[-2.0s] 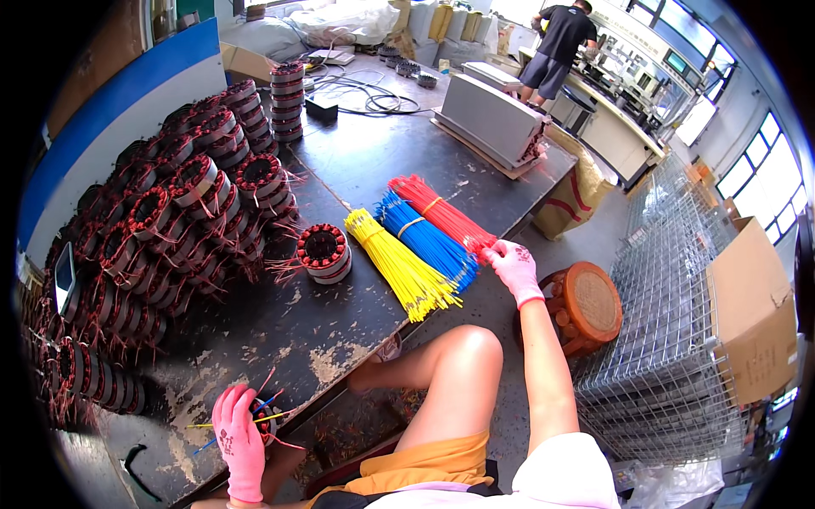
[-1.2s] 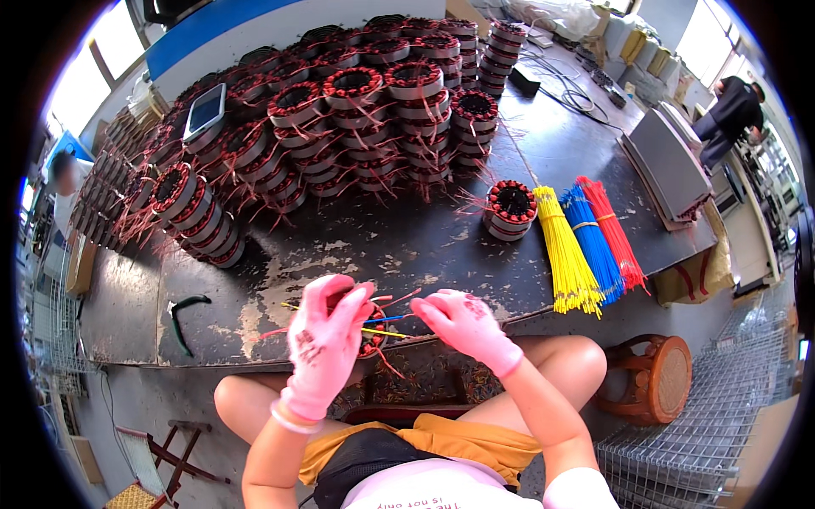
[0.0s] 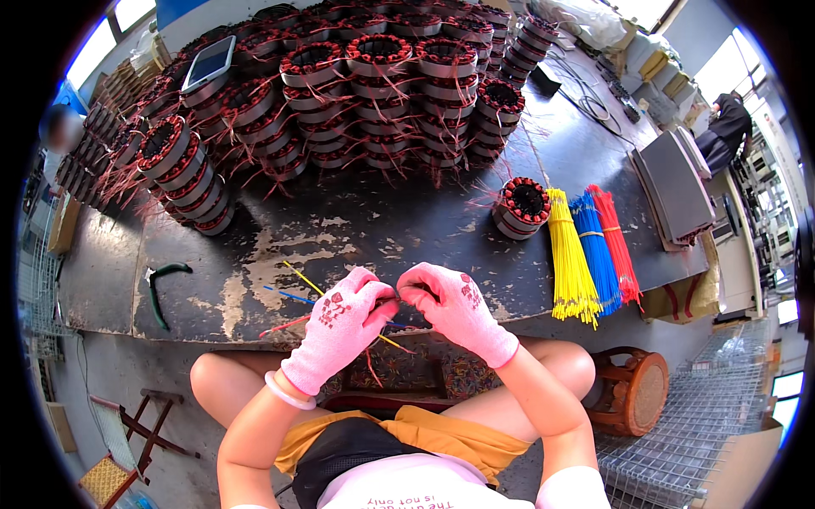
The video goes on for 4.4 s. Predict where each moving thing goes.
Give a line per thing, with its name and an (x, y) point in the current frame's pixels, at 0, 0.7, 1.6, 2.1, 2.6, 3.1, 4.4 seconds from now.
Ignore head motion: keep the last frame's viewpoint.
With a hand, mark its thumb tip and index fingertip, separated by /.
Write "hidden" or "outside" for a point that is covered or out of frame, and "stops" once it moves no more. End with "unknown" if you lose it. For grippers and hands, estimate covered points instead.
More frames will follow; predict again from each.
left hand: (392, 309)/(387, 298) (399, 311)/(396, 300) (400, 314)/(397, 305) stops
right hand: (410, 292)/(403, 285) (410, 311)/(404, 287) (418, 308)/(418, 287) (417, 315)/(412, 299) (413, 312)/(417, 296) (449, 338)/(469, 338) (409, 322)/(416, 318)

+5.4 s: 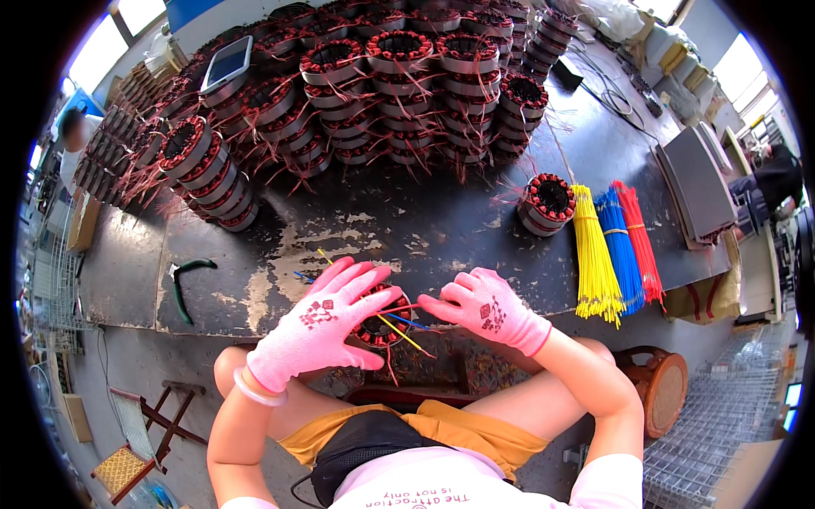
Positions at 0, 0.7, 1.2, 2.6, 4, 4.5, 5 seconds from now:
motor stator with red windings and coloured leads: (376, 317) (349, 297) (387, 303) (345, 268) stops
red lead wire: (386, 310) (411, 285) (427, 269) (362, 267) (357, 262) (347, 264) (347, 265)
green-handled cutting pliers: (183, 280) (183, 280) (197, 266) (434, 306) (435, 291) stops
left hand: (378, 355)/(395, 289) (396, 305)/(389, 268) (430, 326)/(411, 263) (343, 312)/(366, 251) (355, 312)/(356, 246) (358, 310)/(344, 245) (357, 311)/(344, 245)
right hand: (450, 311)/(423, 301) (223, 324)/(238, 278) (206, 300)/(217, 267) (434, 321)/(421, 326) (436, 295)/(430, 308) stops

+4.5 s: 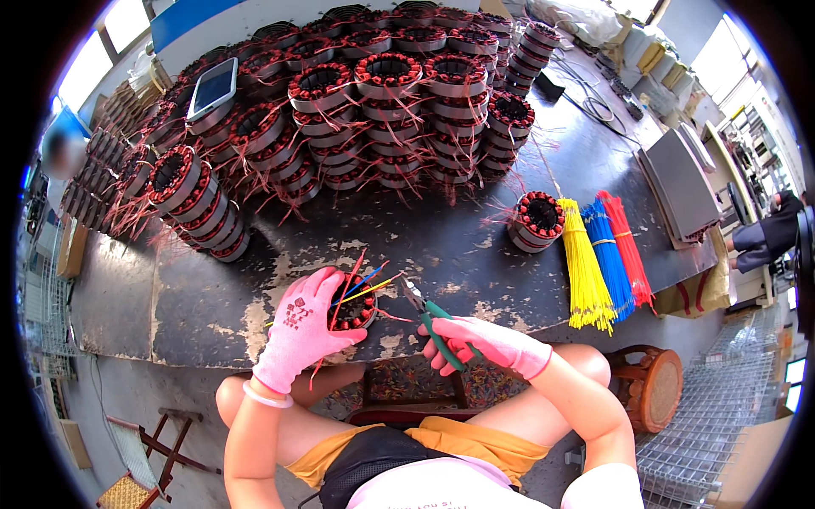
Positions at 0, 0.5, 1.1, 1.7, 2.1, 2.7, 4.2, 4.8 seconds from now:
motor stator with red windings and coloured leads: (349, 305) (347, 304) (342, 303) (340, 304) (329, 311) (120, 330) (137, 333) (137, 333)
red lead wire: (344, 291) (344, 293) (331, 282) (332, 283) (325, 290) hidden hidden hidden
green-handled cutting pliers: (434, 318) (433, 315) (443, 327) (425, 316) (427, 315) (230, 309) stops
motor stator with red windings: (540, 215) (540, 215) (540, 215) (540, 215) (540, 215) (540, 215) (404, 314) (376, 319)
left hand: (357, 336)/(339, 273) (357, 337)/(339, 273) (363, 323)/(322, 282) (364, 325)/(323, 282) (360, 332)/(320, 288) (140, 336)/(119, 318) (417, 380)/(420, 360) (388, 350)/(393, 318)
right hand: (432, 322)/(421, 337) (433, 320)/(425, 334) (445, 326)/(428, 343) (427, 315)/(420, 335) (438, 312)/(427, 323) (250, 327)/(249, 283) (392, 348)/(392, 331) (463, 298)/(469, 277)

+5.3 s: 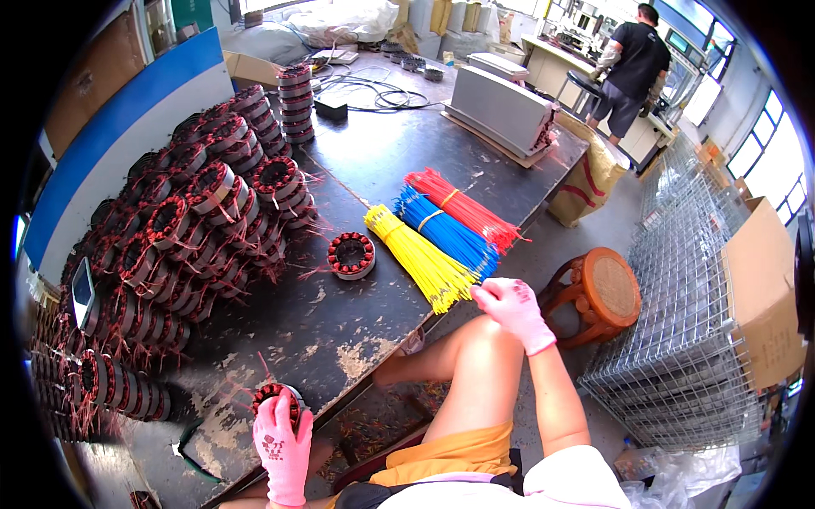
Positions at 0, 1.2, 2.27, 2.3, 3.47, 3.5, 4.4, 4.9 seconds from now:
motor stator with red windings: (276, 405) (259, 423) (259, 423) (259, 423) (259, 423) (259, 423) (262, 429) (255, 424)
yellow lead wire: hidden (213, 415) (266, 427) (267, 427) (266, 422) (265, 422) (260, 438) (269, 433)
left hand: (303, 418)/(285, 393) (301, 443)/(301, 436) (287, 395)/(281, 382) (288, 395)/(282, 383) (281, 393)/(274, 384) (279, 393)/(273, 383) (297, 403)/(292, 392) (307, 402)/(300, 394)
right hand: (471, 292)/(485, 298) (326, 453)/(330, 444) (298, 380)/(302, 384) (302, 380)/(305, 384) (309, 399)/(306, 387) (307, 403)/(304, 390) (312, 392)/(301, 385) (304, 384)/(307, 380)

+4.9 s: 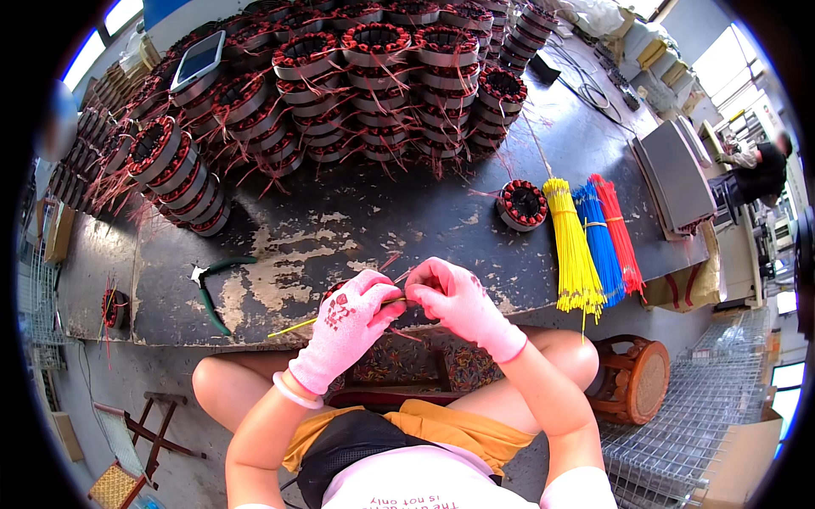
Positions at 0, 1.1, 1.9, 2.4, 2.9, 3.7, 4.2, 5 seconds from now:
left hand: (396, 310)/(395, 298) (395, 308)/(397, 296) (390, 311)/(395, 299) (391, 310)/(395, 299) (391, 312)/(397, 299) (401, 324)/(406, 312) (394, 318)/(399, 307) (396, 319)/(398, 309)
right hand: (408, 291)/(410, 288) (417, 306)/(409, 288) (415, 306)/(422, 296) (416, 312)/(414, 298) (414, 308)/(420, 288) (428, 304)/(428, 317) (414, 321)/(417, 300) (419, 315)/(424, 304)

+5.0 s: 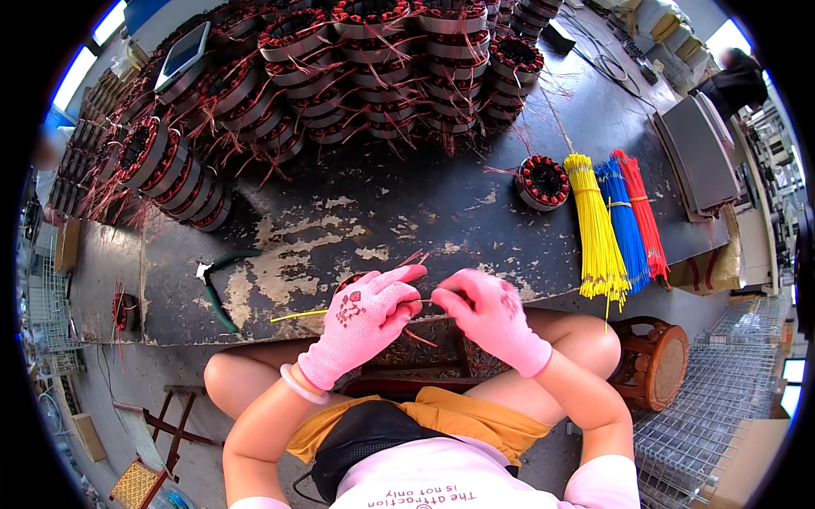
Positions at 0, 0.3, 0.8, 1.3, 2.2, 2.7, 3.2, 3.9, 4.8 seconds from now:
motor stator with red windings: (362, 300) (363, 298) (375, 312) (371, 311) (369, 309) (388, 308) (388, 308) (368, 315) (377, 315)
yellow lead wire: (336, 309) (338, 307) (322, 301) (362, 298) (358, 297) (338, 335) (338, 335) (321, 308) (326, 304)
blue lead wire: hidden hidden hidden hidden hidden (499, 356) (343, 300) (320, 289) (337, 294)
left hand: (409, 309)/(411, 298) (409, 306)/(415, 293) (387, 290)/(397, 264) (380, 280)/(387, 262) (379, 276)/(384, 258) (484, 346)/(512, 333) (386, 283)/(397, 262) (397, 293)/(400, 280) (408, 301)/(410, 288)
right hand: (434, 304)/(439, 292) (432, 306)/(427, 297) (437, 308)/(404, 297) (633, 279)/(631, 300) (644, 270)/(648, 275) (525, 363)/(541, 354) (406, 279)/(405, 279) (426, 285)/(418, 276) (431, 305)/(427, 263)

